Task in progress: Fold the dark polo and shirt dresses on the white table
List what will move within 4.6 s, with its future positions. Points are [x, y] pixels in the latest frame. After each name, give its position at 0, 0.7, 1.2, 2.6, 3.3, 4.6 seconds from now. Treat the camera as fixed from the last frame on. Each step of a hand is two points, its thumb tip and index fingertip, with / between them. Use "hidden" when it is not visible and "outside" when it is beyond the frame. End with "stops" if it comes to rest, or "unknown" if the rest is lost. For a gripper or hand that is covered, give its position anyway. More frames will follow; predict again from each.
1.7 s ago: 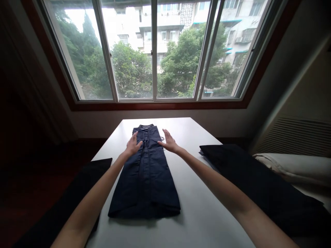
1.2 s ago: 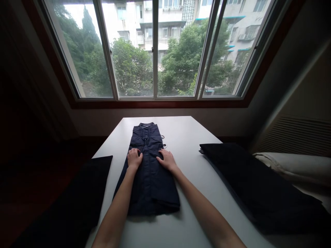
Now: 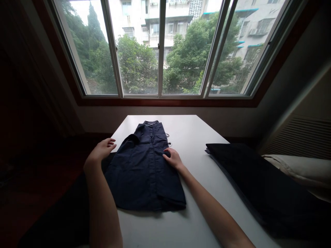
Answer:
left hand: [116, 144]/[117, 141] [149, 152]/[149, 147] unknown
right hand: [164, 155]/[164, 152] [153, 174]/[153, 162] [172, 190]/[161, 175] [197, 178]/[191, 166] [195, 170]/[193, 163] [206, 177]/[205, 176]

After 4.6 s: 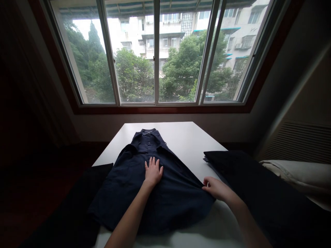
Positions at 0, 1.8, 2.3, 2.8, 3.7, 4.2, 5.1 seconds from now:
navy short-sleeved shirt dress: [150, 179] [159, 177] [160, 180] [161, 182] [162, 182] stops
left hand: [163, 167]/[159, 160] [131, 145]/[132, 141] [134, 148]/[127, 146] [124, 188]/[122, 172] [111, 225]/[116, 206] [107, 232]/[114, 209] [102, 235]/[112, 212]

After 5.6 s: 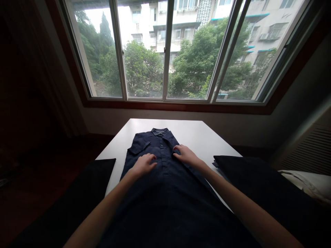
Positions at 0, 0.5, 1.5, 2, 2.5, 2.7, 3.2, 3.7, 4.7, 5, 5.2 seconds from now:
navy short-sleeved shirt dress: [163, 187] [160, 180] [163, 179] [162, 178] [163, 178] [164, 179] [164, 179] [164, 176] stops
left hand: [156, 164]/[157, 160] [163, 160]/[164, 156] [163, 161]/[164, 157] [163, 160]/[164, 157] [163, 161]/[164, 157] [163, 161]/[164, 157] [161, 157]/[161, 153] [149, 147]/[146, 144] [124, 144]/[121, 142] unknown
right hand: [175, 154]/[174, 151] [170, 146]/[169, 146] [181, 148]/[181, 142] [185, 146]/[181, 141] unknown

